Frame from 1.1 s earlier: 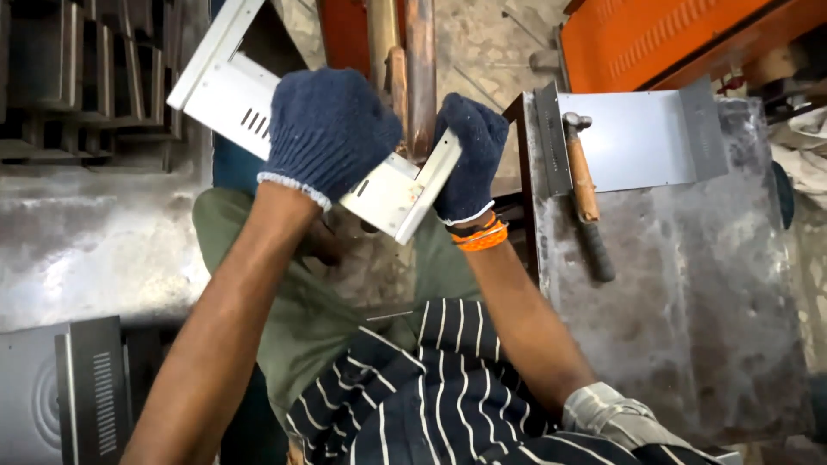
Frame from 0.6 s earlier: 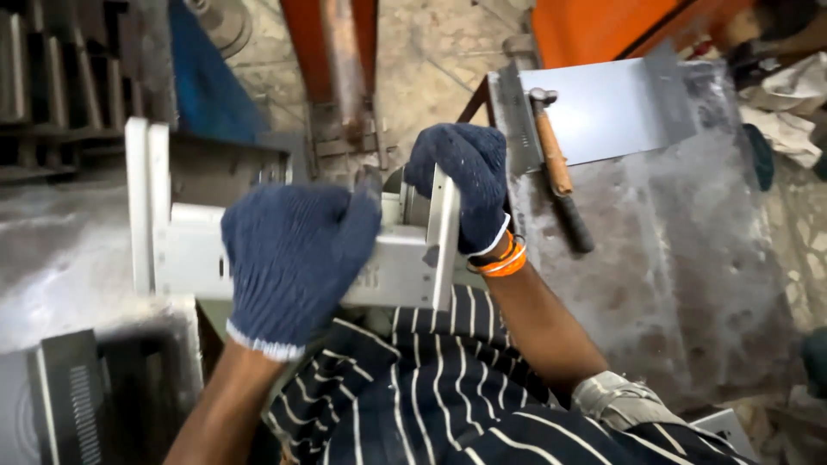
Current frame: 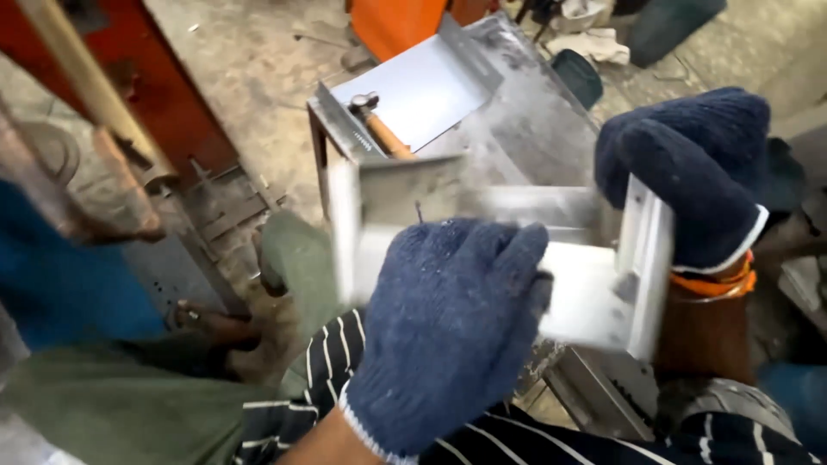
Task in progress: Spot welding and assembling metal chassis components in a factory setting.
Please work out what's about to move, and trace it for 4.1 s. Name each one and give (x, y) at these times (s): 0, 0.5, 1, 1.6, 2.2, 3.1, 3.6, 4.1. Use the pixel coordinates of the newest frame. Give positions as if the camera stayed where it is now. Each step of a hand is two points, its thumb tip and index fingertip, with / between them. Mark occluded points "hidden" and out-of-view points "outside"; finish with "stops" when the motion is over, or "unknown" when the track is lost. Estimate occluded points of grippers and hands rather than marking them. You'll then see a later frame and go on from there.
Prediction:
folded metal chassis with vented side walls: (504, 258) (567, 132) (585, 132) (425, 240) stops
left hand: (535, 284)/(528, 236) (471, 249)/(467, 232) (447, 238)/(442, 228) (333, 239)/(335, 227) outside outside outside outside
right hand: (640, 154)/(623, 185) (522, 178)/(538, 190) (487, 124)/(507, 146) (427, 121)/(443, 102) outside/(70, 462) outside outside outside

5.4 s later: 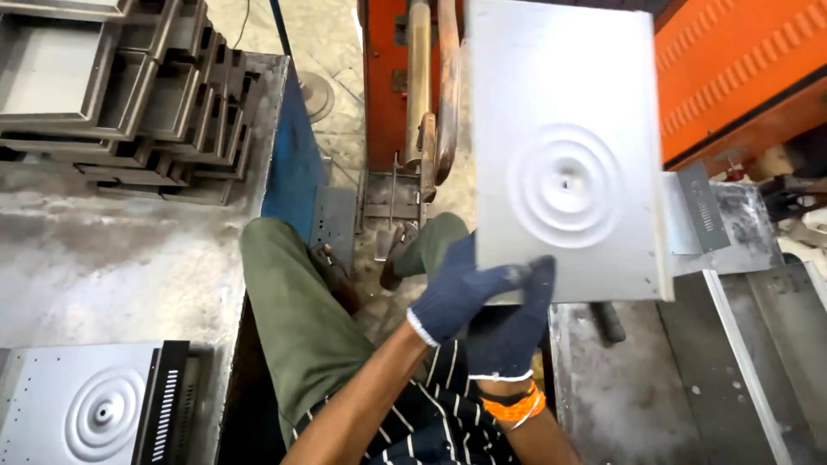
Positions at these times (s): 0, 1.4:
vented metal chassis with embossed rings: (569, 161) (448, 161)
left hand: (523, 275)/(524, 241) (435, 268)/(442, 265)
right hand: (549, 266)/(514, 239) (422, 305)/(454, 258)

